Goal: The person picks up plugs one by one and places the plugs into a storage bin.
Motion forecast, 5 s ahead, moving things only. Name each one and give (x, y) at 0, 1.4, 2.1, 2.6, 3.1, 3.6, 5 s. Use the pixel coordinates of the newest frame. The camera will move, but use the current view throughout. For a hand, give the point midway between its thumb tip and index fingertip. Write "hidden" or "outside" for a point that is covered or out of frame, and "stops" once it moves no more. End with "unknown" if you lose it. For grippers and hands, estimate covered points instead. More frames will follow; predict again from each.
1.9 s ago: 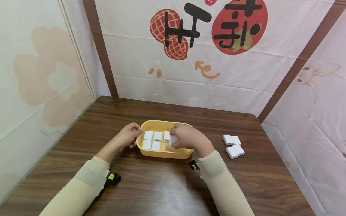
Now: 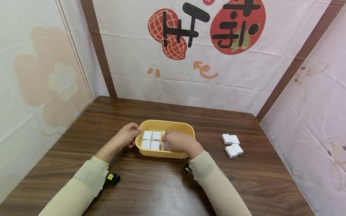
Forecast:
right hand: (157, 147) (157, 148) (160, 142) (174, 137) (190, 136) (198, 133) (215, 134)

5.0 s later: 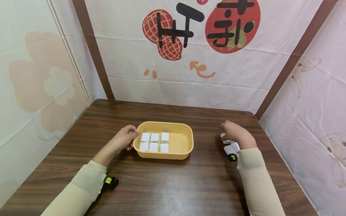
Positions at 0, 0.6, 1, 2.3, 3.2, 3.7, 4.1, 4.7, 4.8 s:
white plug: (225, 138) (224, 138) (224, 138) (224, 138) (217, 133) (209, 133) (200, 130) (187, 129) (184, 129)
right hand: (214, 133) (216, 137) (216, 137) (215, 138) (208, 133) (199, 133) (191, 131) (177, 131) (176, 131)

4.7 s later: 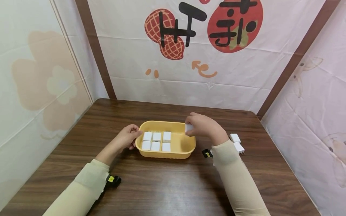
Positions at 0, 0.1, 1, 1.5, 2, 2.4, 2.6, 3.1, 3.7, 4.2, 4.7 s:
white plug: (189, 128) (187, 128) (178, 132) (177, 134) (176, 135) stops
right hand: (180, 130) (178, 131) (170, 135) stops

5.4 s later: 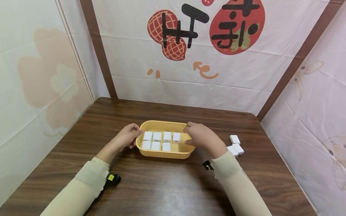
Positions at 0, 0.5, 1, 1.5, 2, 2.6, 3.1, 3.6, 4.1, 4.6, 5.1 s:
right hand: (178, 138) (187, 140) (192, 145) (200, 148) (205, 149) (213, 150) (220, 153) stops

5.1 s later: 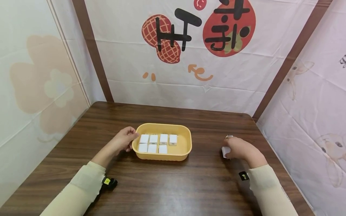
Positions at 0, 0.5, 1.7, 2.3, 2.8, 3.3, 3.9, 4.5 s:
white plug: (225, 152) (224, 149) (204, 143) (195, 141) (188, 141) (183, 142) (179, 144) (175, 147)
right hand: (217, 151) (214, 148) (194, 144) (185, 142) (180, 142) (174, 144) (170, 146) (169, 148)

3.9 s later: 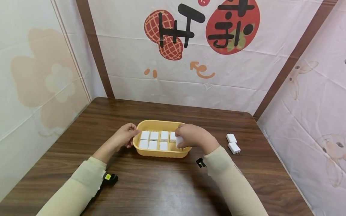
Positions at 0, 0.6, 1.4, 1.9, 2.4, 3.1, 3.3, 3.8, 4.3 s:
white plug: (180, 142) (176, 144) (174, 145) stops

